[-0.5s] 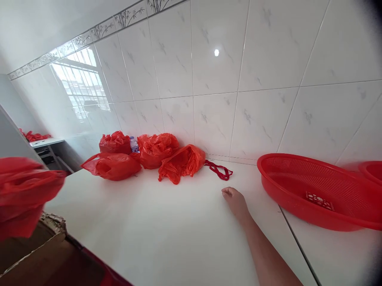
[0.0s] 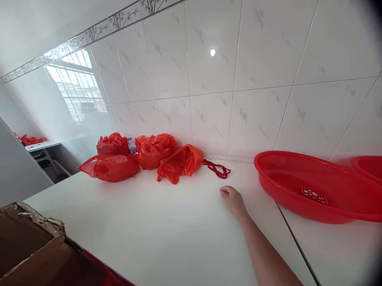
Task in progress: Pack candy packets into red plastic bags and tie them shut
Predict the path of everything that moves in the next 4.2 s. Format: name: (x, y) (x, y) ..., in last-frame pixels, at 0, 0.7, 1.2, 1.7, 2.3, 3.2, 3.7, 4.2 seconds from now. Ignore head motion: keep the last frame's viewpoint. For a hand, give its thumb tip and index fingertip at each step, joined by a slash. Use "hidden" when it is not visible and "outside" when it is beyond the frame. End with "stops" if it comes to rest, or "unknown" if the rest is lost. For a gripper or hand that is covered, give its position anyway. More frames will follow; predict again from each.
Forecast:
red plastic bag: hidden hidden (180, 174) (207, 188) (219, 188) (218, 196) (218, 200) (220, 220)
right hand: (222, 192)/(219, 192) (223, 191)/(220, 191) (212, 191)/(211, 188) (228, 186)/(229, 185) (225, 202)/(230, 192) (244, 195)/(240, 191) unknown

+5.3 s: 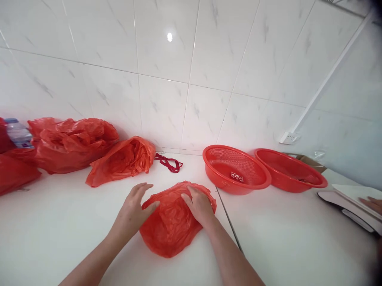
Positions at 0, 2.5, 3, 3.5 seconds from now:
red plastic bag: (174, 220) (172, 213) stops
red candy packet with white dots: (237, 177) hidden hidden (225, 182)
left hand: (158, 203)/(156, 188) (145, 197)/(148, 196) stops
right hand: (184, 195)/(186, 187) (240, 206)/(236, 209) unknown

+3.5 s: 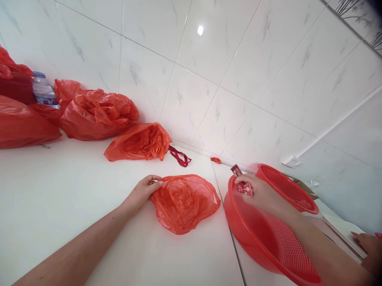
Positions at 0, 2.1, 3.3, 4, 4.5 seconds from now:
red plastic bag: (184, 203) (184, 203) (185, 194) (199, 182) (188, 179)
red candy packet with white dots: (244, 187) (182, 210) (182, 210) hidden hidden
small red candy packet: hidden (243, 182) (181, 192) hidden hidden
left hand: (163, 181)/(163, 181) (164, 182)/(164, 183) (159, 182)/(156, 166) (153, 157)/(158, 154) (163, 153)/(157, 146)
right hand: (247, 193)/(238, 187) (239, 186)/(236, 180) (217, 182)/(221, 192) (246, 155)/(240, 155) (238, 160)/(236, 151)

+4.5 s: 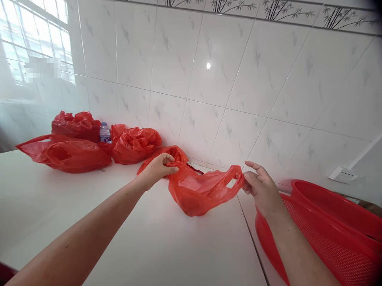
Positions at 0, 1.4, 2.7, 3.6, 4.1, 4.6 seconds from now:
red plastic bag: (200, 191) (201, 205) (198, 216) (200, 220) (201, 215) (200, 202)
left hand: (178, 169)/(174, 163) (198, 212)/(204, 196) (198, 187)/(202, 190) (200, 193)/(200, 195) (191, 193)/(194, 190) (182, 183)/(182, 177)
right hand: (245, 171)/(245, 164) (232, 175)/(229, 175) (205, 191)/(202, 190) (205, 195)/(202, 192) (219, 193)/(218, 190) (223, 193)/(222, 191)

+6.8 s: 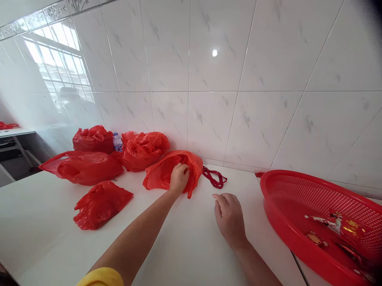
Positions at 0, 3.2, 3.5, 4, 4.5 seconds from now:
red plastic bag stuffed with spare bags: (170, 171) (173, 174) (172, 171) (182, 166) (184, 169)
red plastic bag: hidden (240, 209) (241, 212) (213, 230) (217, 222)
left hand: (187, 171)/(191, 171) (208, 203)/(211, 197) (190, 192)/(185, 177) (196, 185)/(196, 176) (212, 205)/(214, 202)
right hand: (218, 204)/(211, 197) (266, 227)/(257, 237) (263, 231)/(266, 251) (238, 263)/(229, 254) (236, 251)/(234, 233)

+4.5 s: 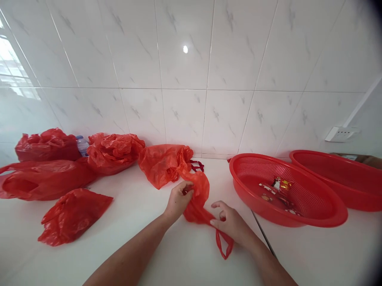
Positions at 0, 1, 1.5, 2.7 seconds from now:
red plastic bag: (198, 203) (203, 207) (199, 205) (196, 213)
left hand: (193, 190)/(194, 187) (175, 200)/(175, 203) (174, 201)/(181, 202) (182, 221)/(190, 208)
right hand: (214, 220)/(212, 208) (237, 194)/(234, 196) (205, 205)/(199, 206) (213, 210)/(210, 194)

